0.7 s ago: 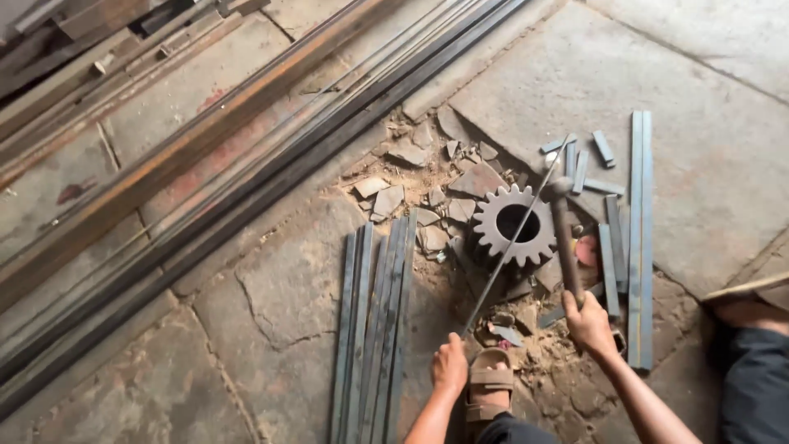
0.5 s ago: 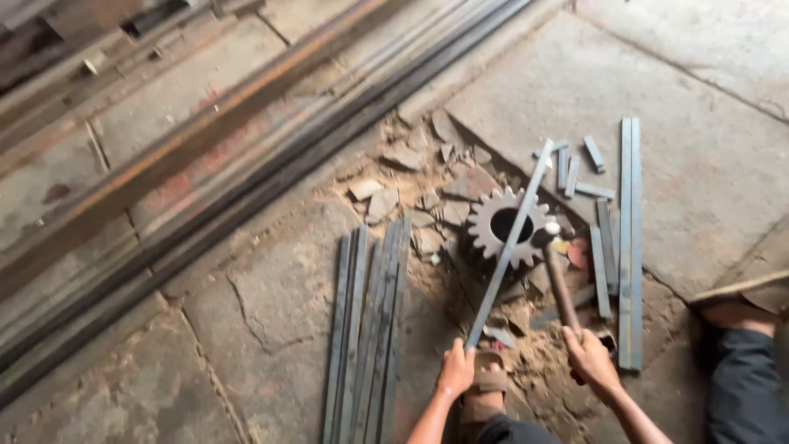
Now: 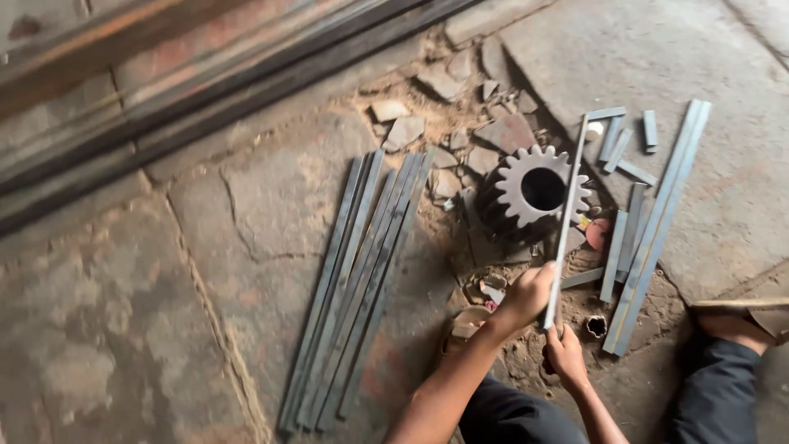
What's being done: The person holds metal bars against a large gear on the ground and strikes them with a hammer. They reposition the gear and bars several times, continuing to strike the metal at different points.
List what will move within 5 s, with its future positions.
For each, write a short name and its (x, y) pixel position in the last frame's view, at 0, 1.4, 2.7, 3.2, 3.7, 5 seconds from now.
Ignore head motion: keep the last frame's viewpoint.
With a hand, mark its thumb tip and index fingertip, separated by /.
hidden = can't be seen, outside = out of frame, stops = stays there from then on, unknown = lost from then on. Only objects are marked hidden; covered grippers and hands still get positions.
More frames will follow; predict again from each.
long flat blue-grey steel bar: (566, 222) (546, 185) (531, 186) (507, 187) (544, 216) (522, 215)
hammer with brown handle: (557, 318) (626, 207) hidden hidden (543, 370) (598, 220)
left hand: (550, 265)/(559, 288) (474, 270)/(458, 269) (466, 232)/(458, 218) (482, 293)/(461, 278) (517, 296)/(506, 281) (448, 311)/(432, 315)
right hand: (550, 325)/(550, 338) (594, 263)/(590, 270) unknown

